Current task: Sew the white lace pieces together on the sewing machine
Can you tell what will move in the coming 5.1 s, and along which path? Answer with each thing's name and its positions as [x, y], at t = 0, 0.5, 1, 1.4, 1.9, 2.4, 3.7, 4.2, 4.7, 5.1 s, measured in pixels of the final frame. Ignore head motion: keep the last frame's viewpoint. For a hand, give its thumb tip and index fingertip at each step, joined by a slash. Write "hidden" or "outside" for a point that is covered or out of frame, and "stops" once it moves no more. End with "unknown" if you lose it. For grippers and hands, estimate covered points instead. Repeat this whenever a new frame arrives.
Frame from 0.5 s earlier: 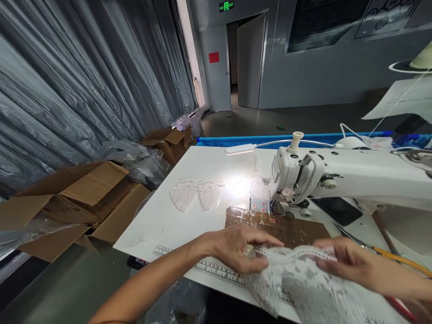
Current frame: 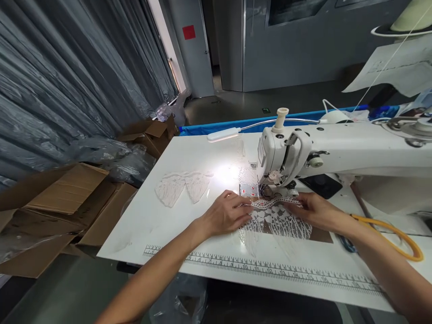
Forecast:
white lace piece: [275, 221] [249, 227] [247, 223] [248, 219] [243, 218] [245, 218] [244, 220] [246, 223] [243, 220] [243, 220]
left hand: [252, 219]/[254, 214] [254, 223]/[246, 193] [246, 215]/[238, 193] [244, 209]/[236, 192] [240, 205]/[233, 188] [242, 206]/[233, 190] [239, 206]/[233, 189] [244, 208]/[245, 203] [240, 193]/[232, 199] [242, 195]/[235, 198]
right hand: [283, 207]/[294, 215] [259, 206]/[254, 201] [270, 220]/[257, 209] [271, 216]/[258, 204] [268, 219]/[255, 206] [268, 218]/[256, 205] [272, 228]/[256, 218] stops

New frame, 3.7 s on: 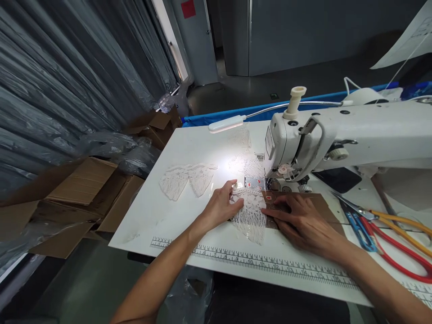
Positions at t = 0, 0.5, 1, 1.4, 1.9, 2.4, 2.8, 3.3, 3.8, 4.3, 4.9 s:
white lace piece: [249, 214] [251, 217] [247, 214] [248, 214] [252, 218] [257, 209] [257, 208] [258, 205] [259, 206] [261, 203] [262, 194]
left hand: [244, 200]/[238, 182] [248, 203]/[249, 197] [245, 187]/[237, 192] [247, 188]/[239, 192] [262, 215]/[264, 200] [268, 206]/[265, 189] [266, 203]/[267, 189] [267, 203]/[267, 189] [269, 204]/[267, 189] [263, 205]/[266, 199] [267, 197]/[266, 188]
right hand: [278, 223]/[261, 212] [277, 222]/[261, 213] [277, 222]/[261, 213] [278, 222]/[262, 213] [278, 221]/[260, 210] [279, 215]/[265, 202] [278, 213]/[264, 202] [280, 215]/[266, 202] [280, 215]/[267, 204] [278, 212]/[266, 200] [277, 207]/[266, 195]

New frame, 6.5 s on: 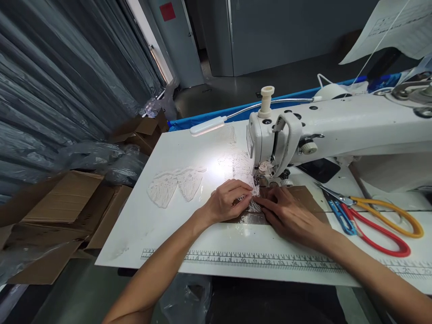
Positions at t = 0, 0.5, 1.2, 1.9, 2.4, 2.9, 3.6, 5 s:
white lace piece: [248, 186] [247, 186] [248, 186] [247, 187] [247, 183] [245, 180] [243, 176] [238, 170]
left hand: [252, 199]/[253, 199] [253, 205]/[253, 208] [252, 208]/[258, 209] [252, 208]/[253, 211] [249, 219]/[249, 215] [251, 217]/[254, 207] [258, 215]/[255, 196] [260, 207]/[255, 183]
right hand: [266, 211]/[253, 203] [270, 218]/[256, 211] [271, 200]/[257, 190] [272, 204]/[257, 195] [271, 205]/[257, 198] [272, 198]/[258, 192] [272, 202]/[258, 193] [276, 194]/[270, 183]

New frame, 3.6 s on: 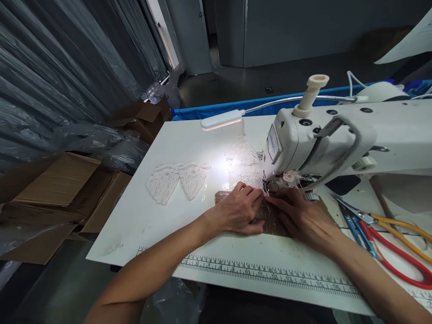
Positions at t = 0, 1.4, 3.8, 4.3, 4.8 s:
white lace piece: [251, 178] [247, 171] [239, 193] [237, 194] [238, 190]
left hand: [266, 223]/[262, 201] [268, 215]/[265, 187] [240, 179]/[246, 162] [241, 178]/[246, 165] [233, 174]/[230, 184]
right hand: [282, 210]/[267, 198] [287, 202]/[280, 188] unknown

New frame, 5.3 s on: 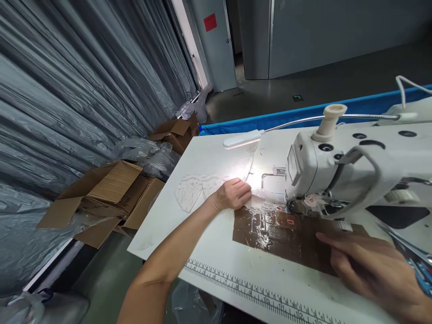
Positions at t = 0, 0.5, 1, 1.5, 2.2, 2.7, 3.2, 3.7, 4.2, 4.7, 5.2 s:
white lace piece: [260, 202] [265, 193] stops
white lace piece: hidden [250, 174] [247, 174] [237, 184] [233, 182] [240, 198] [246, 207] [260, 224] [261, 226] [263, 225] [256, 225]
blue thread snips: [420, 274] [420, 274] [420, 274] hidden hidden hidden [407, 258] [312, 251] [276, 231] [272, 228] [344, 256]
left hand: [254, 195]/[245, 202] [245, 159]/[247, 154] [251, 153]/[244, 157] [234, 167]/[229, 154] [236, 170]/[229, 158] [248, 180]/[245, 174] [263, 204]/[256, 189] [276, 228]/[271, 211] [271, 222]/[268, 203] [271, 221]/[265, 201] [259, 206]/[255, 196]
right hand: [334, 251]/[320, 242] [326, 246]/[311, 235] [330, 244]/[315, 232] [323, 243]/[312, 232] [319, 243]/[309, 230] unknown

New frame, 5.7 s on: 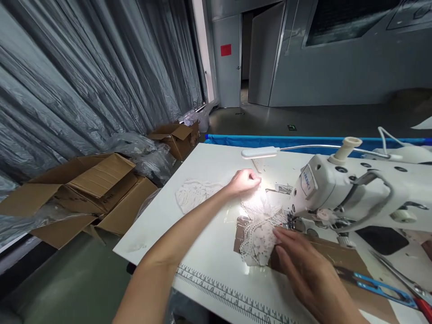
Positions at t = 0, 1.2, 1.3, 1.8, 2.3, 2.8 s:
white lace piece: [259, 203] [241, 196] [243, 196] [245, 199] stops
left hand: [262, 183]/[255, 183] [242, 180]/[238, 166] [245, 184]/[244, 172] [251, 178]/[244, 188] [247, 185]/[241, 188] [246, 189]/[240, 189]
right hand: [280, 251]/[273, 232] [255, 190]/[250, 190] [257, 190]/[253, 190] [260, 186]/[258, 193] [255, 192]/[252, 194] [260, 190]/[259, 198]

